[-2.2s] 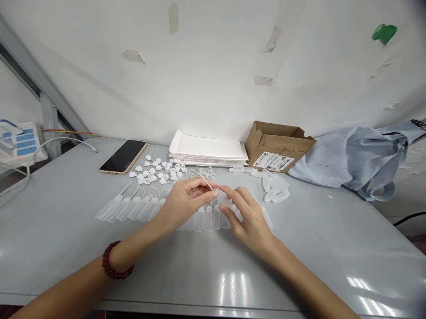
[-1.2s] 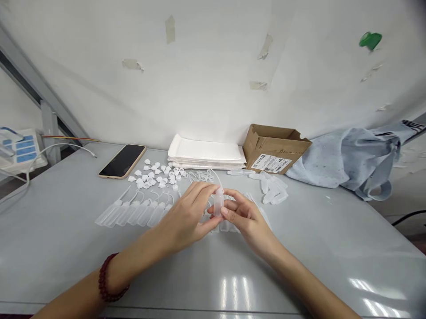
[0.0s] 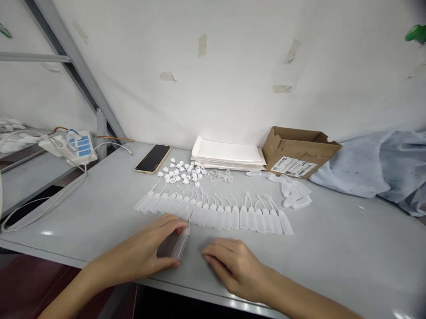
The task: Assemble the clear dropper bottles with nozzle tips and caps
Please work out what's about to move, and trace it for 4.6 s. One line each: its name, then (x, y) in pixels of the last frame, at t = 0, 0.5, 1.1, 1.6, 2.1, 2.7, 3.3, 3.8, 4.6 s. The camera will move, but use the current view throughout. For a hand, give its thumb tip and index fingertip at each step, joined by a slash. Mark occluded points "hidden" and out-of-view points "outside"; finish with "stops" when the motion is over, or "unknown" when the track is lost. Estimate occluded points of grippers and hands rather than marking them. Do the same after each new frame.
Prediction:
clear dropper bottle: (254, 174) (254, 174) (254, 174) (254, 174) (255, 173) (264, 177) (246, 192) (246, 194) (245, 199)
thin white nozzle tip: hidden hidden hidden hidden hidden (223, 170) (232, 182) (233, 184) (235, 186)
left hand: (174, 259)/(187, 231) (174, 265)/(188, 230) (212, 171)/(212, 175) (205, 181)/(218, 183) (214, 178)/(224, 178) (222, 174)/(229, 170) (239, 188)/(240, 187) (240, 188)/(242, 189) (243, 197)/(245, 200)
right hand: (210, 258)/(201, 261) (227, 239)/(214, 238) (275, 180)/(269, 179) (276, 179)/(264, 176) (261, 175)/(253, 175) (266, 179)/(260, 175) (246, 200)/(243, 195) (245, 201)/(241, 194) (242, 208)/(237, 187)

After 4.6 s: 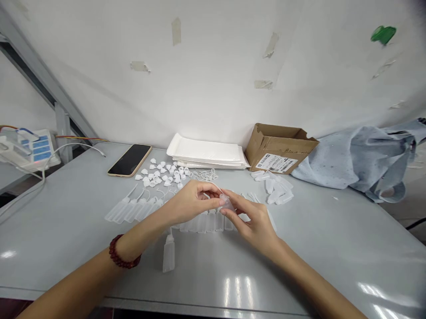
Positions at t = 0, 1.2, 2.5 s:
clear dropper bottle: (226, 202) (212, 223) (171, 257)
thin white nozzle tip: (217, 188) (212, 195) (180, 224)
left hand: (225, 199)/(228, 202) (208, 232)/(216, 210) (168, 265)/(180, 242)
right hand: (225, 210)/(220, 189) (217, 212)/(214, 215) (186, 269)/(183, 259)

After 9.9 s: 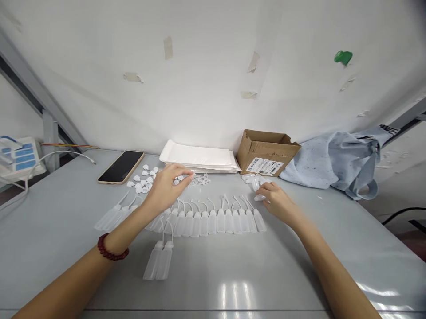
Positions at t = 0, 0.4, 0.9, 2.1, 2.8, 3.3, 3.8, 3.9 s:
clear dropper bottle: (261, 197) (263, 192) (216, 197) (219, 203) (219, 202) (219, 210) (212, 218) (206, 227)
thin white nozzle tip: hidden (197, 180) (214, 183) (220, 189) (211, 192) (219, 184) (211, 195) (209, 202)
left hand: (193, 175)/(195, 176) (198, 180)/(199, 181) (206, 188)/(207, 187) (211, 195)/(213, 199) (215, 200)/(217, 204) (220, 221)/(221, 197) (210, 225)/(218, 208) (203, 235)/(213, 216)
right hand: (268, 199)/(255, 197) (261, 194)/(255, 190) (217, 201)/(213, 191) (219, 208)/(211, 193) (216, 209)/(214, 196) (221, 204)/(211, 200) (213, 214)/(203, 210) (206, 226)/(199, 223)

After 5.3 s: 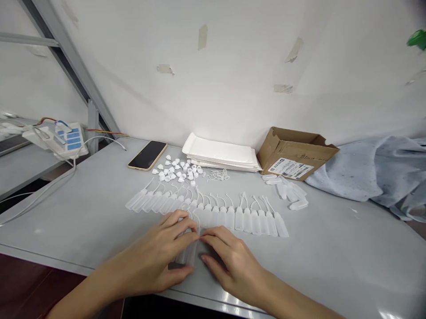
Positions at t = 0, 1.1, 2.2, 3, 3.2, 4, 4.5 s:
clear dropper bottle: (270, 179) (270, 179) (270, 179) (270, 179) (271, 179) (274, 181) (245, 195)
thin white nozzle tip: hidden hidden hidden hidden (207, 170) (217, 176) (229, 188)
left hand: (187, 260)/(202, 244) (195, 249)/(204, 233) (204, 177)/(207, 179) (205, 175)/(205, 180) (206, 172)/(208, 175) (218, 176)/(220, 180) (230, 189)/(232, 194)
right hand: (206, 258)/(196, 243) (206, 259)/(197, 245) (283, 186)/(277, 184) (281, 187)/(273, 185) (281, 187)/(269, 183) (281, 185)/(271, 177) (250, 201)/(241, 189)

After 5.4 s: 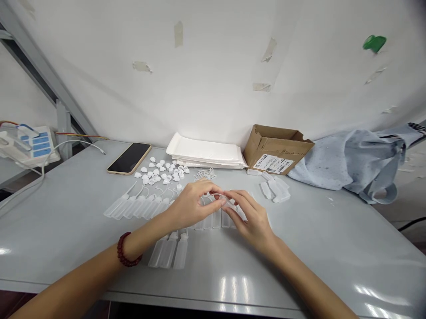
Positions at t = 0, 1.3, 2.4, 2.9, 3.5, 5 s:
clear dropper bottle: (227, 204) (226, 209) (188, 253) stops
thin white nozzle tip: (218, 194) (227, 184) (193, 224) stops
left hand: (224, 200)/(226, 197) (228, 218)/(231, 200) (185, 263)/(195, 240) (183, 265)/(194, 241) (181, 265)/(194, 239) (201, 177)/(204, 176)
right hand: (228, 206)/(222, 194) (226, 205)/(231, 202) (197, 257)/(191, 246) (194, 263)/(190, 246) (194, 263)/(191, 249) (268, 184)/(265, 183)

